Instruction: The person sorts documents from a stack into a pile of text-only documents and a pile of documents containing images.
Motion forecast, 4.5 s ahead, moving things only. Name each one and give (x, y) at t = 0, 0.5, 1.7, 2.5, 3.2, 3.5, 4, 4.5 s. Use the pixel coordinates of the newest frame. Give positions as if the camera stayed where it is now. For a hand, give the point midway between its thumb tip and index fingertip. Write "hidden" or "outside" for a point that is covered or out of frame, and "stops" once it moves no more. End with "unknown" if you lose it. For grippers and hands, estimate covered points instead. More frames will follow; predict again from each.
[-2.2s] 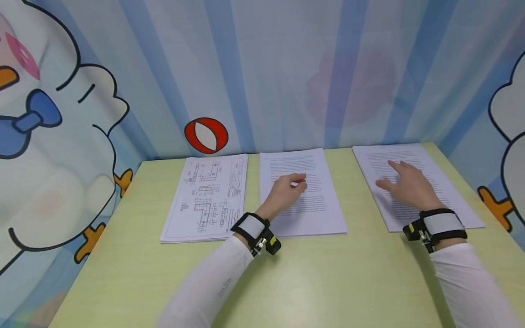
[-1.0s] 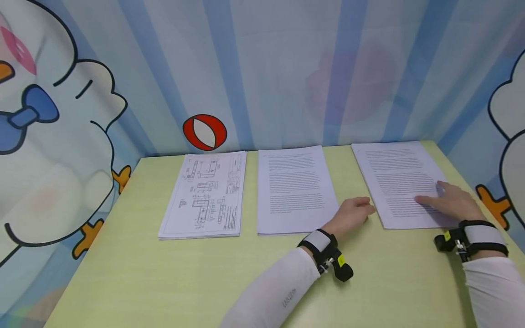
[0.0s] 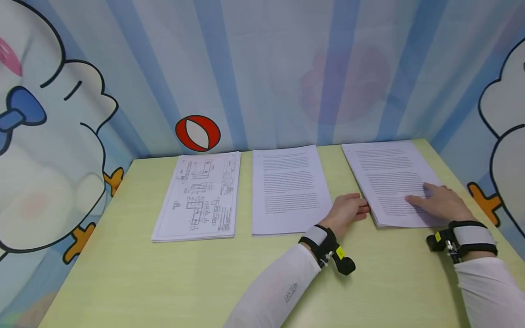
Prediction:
text-only printed sheet: (397, 181) (387, 183) (350, 158) (292, 174) (290, 189) stops
left hand: (356, 195) (360, 195) (315, 178) (263, 191) (257, 199) (256, 199) (264, 185) (318, 186)
right hand: (406, 190) (403, 189) (377, 167) (320, 180) (322, 187) (324, 185) (342, 173) (374, 169)

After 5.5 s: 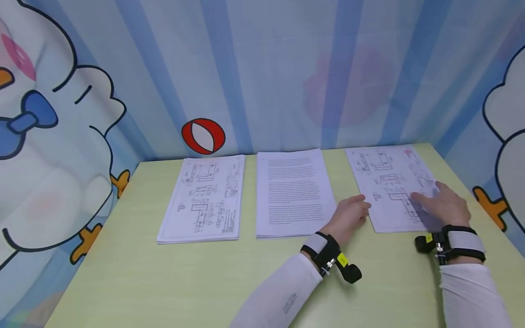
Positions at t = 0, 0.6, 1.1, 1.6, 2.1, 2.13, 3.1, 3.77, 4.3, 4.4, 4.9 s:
technical drawing sheet: (400, 186) (392, 185) (386, 184) (371, 173) (337, 174) (334, 172) (278, 184) (215, 187) (206, 194) stops
left hand: (361, 198) (353, 195) (355, 197) (340, 190) (301, 177) (298, 177) (244, 196) (186, 201) (173, 205) stops
right hand: (415, 186) (404, 191) (400, 189) (382, 181) (364, 171) (361, 172) (304, 188) (249, 197) (238, 200) (239, 199) (240, 196)

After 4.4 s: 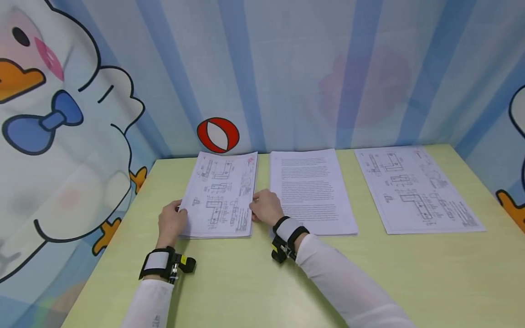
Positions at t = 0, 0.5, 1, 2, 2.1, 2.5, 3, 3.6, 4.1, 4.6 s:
technical drawing sheet: (413, 187) (413, 187) (413, 187) (413, 187) (413, 187) (413, 187) (410, 187) (404, 185) (398, 179) (379, 161)
left hand: (188, 202) (187, 200) (216, 180) (314, 178) (324, 181) (359, 195) (377, 201) (374, 200) (371, 200) (357, 186)
right hand: (252, 198) (253, 194) (273, 177) (373, 167) (385, 170) (421, 180) (424, 187) (420, 182) (405, 183) (385, 169)

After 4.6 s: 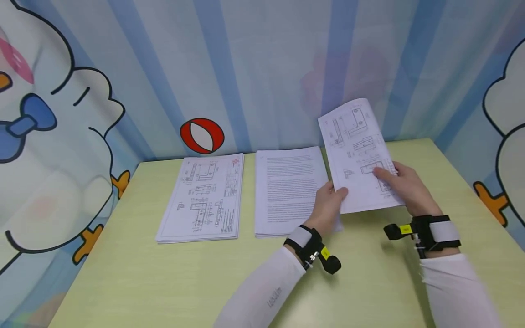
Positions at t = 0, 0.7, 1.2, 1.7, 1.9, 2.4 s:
technical drawing sheet: (360, 158) (301, 148) (260, 153) (221, 172) (212, 183) (205, 195)
left hand: (341, 183) (276, 173) (234, 178) (190, 193) (183, 200) (173, 208)
right hand: (367, 166) (315, 156) (283, 159) (252, 184) (243, 192) (236, 205)

